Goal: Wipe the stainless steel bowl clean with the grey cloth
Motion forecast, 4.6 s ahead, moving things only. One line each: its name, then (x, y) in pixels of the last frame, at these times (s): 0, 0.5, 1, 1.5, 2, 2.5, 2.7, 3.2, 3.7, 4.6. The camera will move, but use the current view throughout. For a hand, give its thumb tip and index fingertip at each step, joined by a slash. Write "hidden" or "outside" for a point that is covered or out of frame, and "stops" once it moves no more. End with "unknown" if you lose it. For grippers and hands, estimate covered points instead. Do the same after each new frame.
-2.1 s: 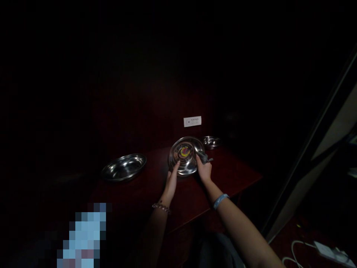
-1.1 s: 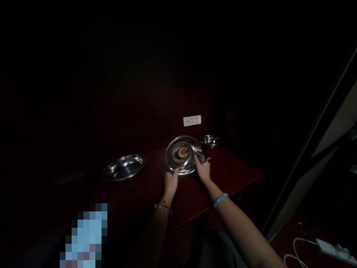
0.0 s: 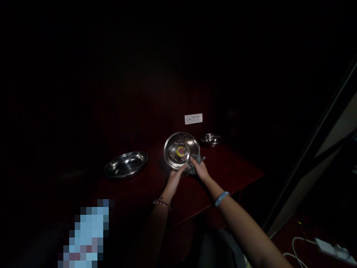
stainless steel bowl with colorful sticker: (181, 152) (179, 153) (179, 156) (175, 158) (184, 163) (187, 162) (184, 161) (180, 159) (182, 161) (170, 158)
grey cloth: (194, 163) (203, 157) (212, 151) (190, 155) (188, 159) (179, 171) (180, 173) (188, 160) (209, 151) (199, 154)

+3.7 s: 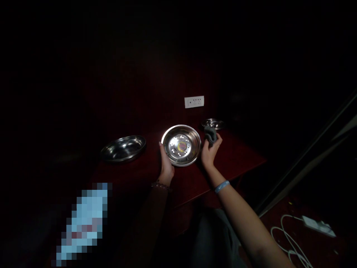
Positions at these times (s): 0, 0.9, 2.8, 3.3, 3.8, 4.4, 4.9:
stainless steel bowl with colorful sticker: (181, 145) (168, 142) (181, 134) (180, 134) (183, 134) stops
grey cloth: (210, 135) (199, 139) (191, 149) (193, 149) (195, 148) (200, 144) (201, 143)
left hand: (161, 143)/(172, 138) (148, 148)/(156, 139) (184, 148)/(184, 144) (182, 149)/(183, 144) (181, 148)/(181, 144) (182, 149)/(181, 143) (178, 149)/(178, 144)
right hand: (208, 140)/(216, 132) (204, 138)/(200, 135) (188, 144)/(185, 144) unknown

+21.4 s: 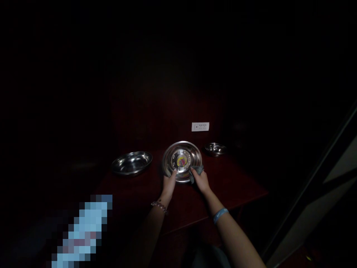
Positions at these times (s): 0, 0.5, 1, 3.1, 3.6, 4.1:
grey cloth: (196, 172) (211, 162) (196, 165) (204, 162) (199, 163) (200, 160)
left hand: (177, 169)/(173, 164) (174, 168)/(175, 166) (175, 166)/(181, 171) unknown
right hand: (192, 168)/(192, 169) (205, 163)/(206, 164) (198, 173)/(196, 161) (204, 166)/(210, 158) (198, 168)/(199, 158) (201, 166)/(203, 155)

